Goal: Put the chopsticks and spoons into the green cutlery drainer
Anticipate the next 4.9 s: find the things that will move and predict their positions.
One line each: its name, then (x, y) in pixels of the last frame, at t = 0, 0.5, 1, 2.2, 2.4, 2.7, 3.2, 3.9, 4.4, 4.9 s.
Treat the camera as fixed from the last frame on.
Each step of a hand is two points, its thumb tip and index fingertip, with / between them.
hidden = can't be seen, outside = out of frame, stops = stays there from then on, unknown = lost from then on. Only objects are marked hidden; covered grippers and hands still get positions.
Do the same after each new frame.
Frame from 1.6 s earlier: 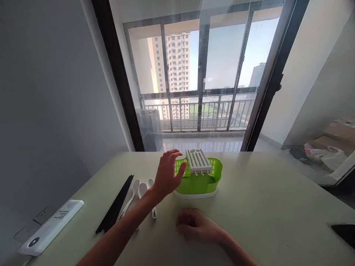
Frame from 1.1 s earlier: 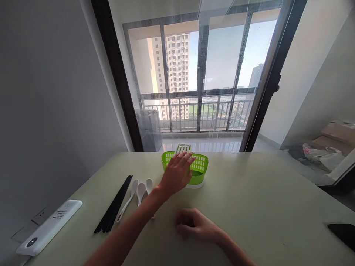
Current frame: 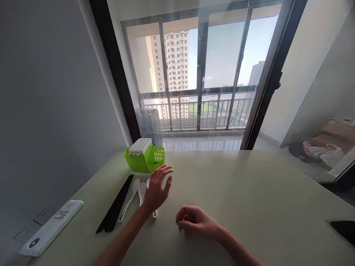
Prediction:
left hand: (171, 177)/(174, 172) (189, 189)/(198, 196) (196, 195)/(199, 203) (195, 193)/(199, 206) (190, 189)/(202, 202) (189, 189)/(203, 203) (192, 192)/(204, 204) (191, 191)/(205, 206) stops
right hand: (177, 226)/(178, 225) (184, 205)/(183, 207) (186, 200)/(187, 209) (191, 203)/(191, 208) (192, 206)/(195, 215) (194, 213)/(199, 222) (198, 212)/(205, 219) (196, 211)/(206, 218) (196, 211)/(206, 218) (199, 213)/(207, 218)

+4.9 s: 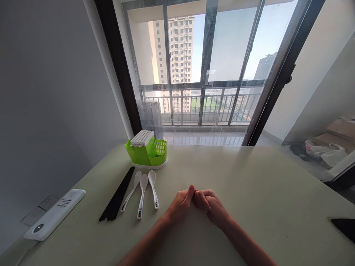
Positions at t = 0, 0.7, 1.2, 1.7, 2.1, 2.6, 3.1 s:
left hand: (193, 184)/(205, 201) (193, 185)/(205, 202) (193, 185)/(203, 205) (192, 186)/(201, 204) (192, 185)/(202, 203) (192, 186)/(202, 205) (192, 187)/(199, 206)

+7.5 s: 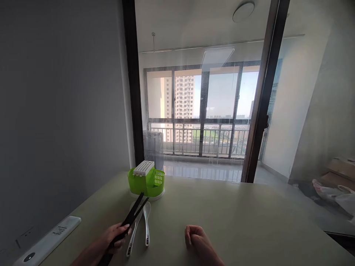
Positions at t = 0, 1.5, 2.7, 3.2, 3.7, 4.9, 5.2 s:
bunch of white spoons: (138, 225) (138, 225) (139, 217) (139, 218) (156, 213) (205, 242) (205, 250)
bundle of black chopsticks: (124, 228) (178, 242) stops
left hand: (134, 226)/(132, 233) (175, 236)/(177, 237) (140, 223)/(139, 214) (137, 223)/(141, 217) (152, 224)/(158, 214) unknown
right hand: (191, 243)/(189, 243) (186, 243)/(173, 225) (189, 246)/(174, 228) (189, 246)/(174, 228) (185, 237)/(176, 224) (200, 215)/(199, 215) (199, 214)/(197, 215)

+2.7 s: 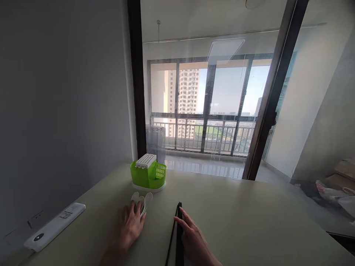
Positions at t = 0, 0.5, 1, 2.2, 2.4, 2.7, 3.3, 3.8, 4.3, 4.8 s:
green cutlery drainer: (149, 174) (149, 174) (149, 174) (149, 174) (149, 174) (148, 174) (166, 177) (193, 184) (197, 187) (197, 187)
bunch of white spoons: (140, 206) (140, 208) (156, 204) (203, 232) (203, 240) (203, 240) (199, 243) stops
left hand: (140, 212)/(140, 204) (138, 212)/(141, 207) (152, 214)/(158, 204) unknown
right hand: (188, 236)/(173, 218) (188, 235)/(174, 218) (184, 227)/(175, 215) (199, 208)/(198, 208) (198, 206)/(196, 207) (194, 209)/(194, 210) (193, 213)/(192, 212) (193, 215)/(190, 210) (194, 217)/(190, 214) (195, 221)/(191, 222)

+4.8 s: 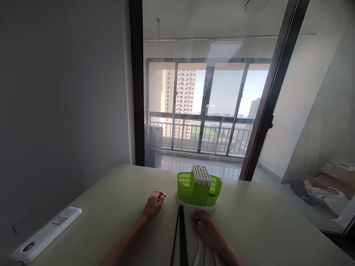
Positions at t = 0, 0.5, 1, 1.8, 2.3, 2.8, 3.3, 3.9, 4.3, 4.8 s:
pair of black chopsticks: hidden hidden hidden hidden (186, 236) (179, 218) (175, 203) (173, 201) (186, 165) (192, 173)
left hand: (164, 194)/(166, 198) (164, 201)/(166, 206) (165, 205)/(166, 211) (167, 211)/(169, 213) (167, 212)/(169, 214) (169, 211)/(170, 215) (171, 208)/(177, 211) (173, 219)/(175, 218) (155, 193)/(166, 197) (158, 195)/(166, 201)
right hand: (197, 224)/(193, 225) (200, 234)/(192, 223) (186, 226)/(188, 229) unknown

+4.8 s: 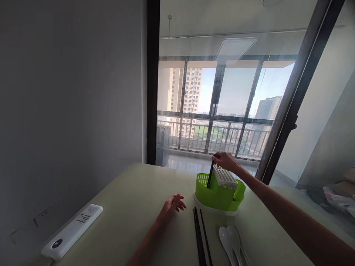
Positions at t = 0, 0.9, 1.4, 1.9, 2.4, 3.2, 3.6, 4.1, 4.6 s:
pair of black chopsticks: hidden hidden (205, 240) (204, 240) (204, 237) (201, 200) (202, 210) (209, 216) (211, 213)
left hand: (179, 193)/(185, 200) (186, 201)/(188, 206) (186, 201)/(188, 206) (185, 199)/(188, 207) (187, 200)/(189, 208) (192, 205)/(195, 211) (206, 225)/(208, 228) (208, 234)/(209, 231) unknown
right hand: (213, 157)/(214, 162) (209, 239)/(216, 245) (202, 232)/(209, 241) (201, 232)/(203, 232) (205, 235)/(202, 230) (201, 197)/(203, 202) (202, 208)/(206, 215) (209, 215)/(210, 220) (216, 195)/(216, 200)

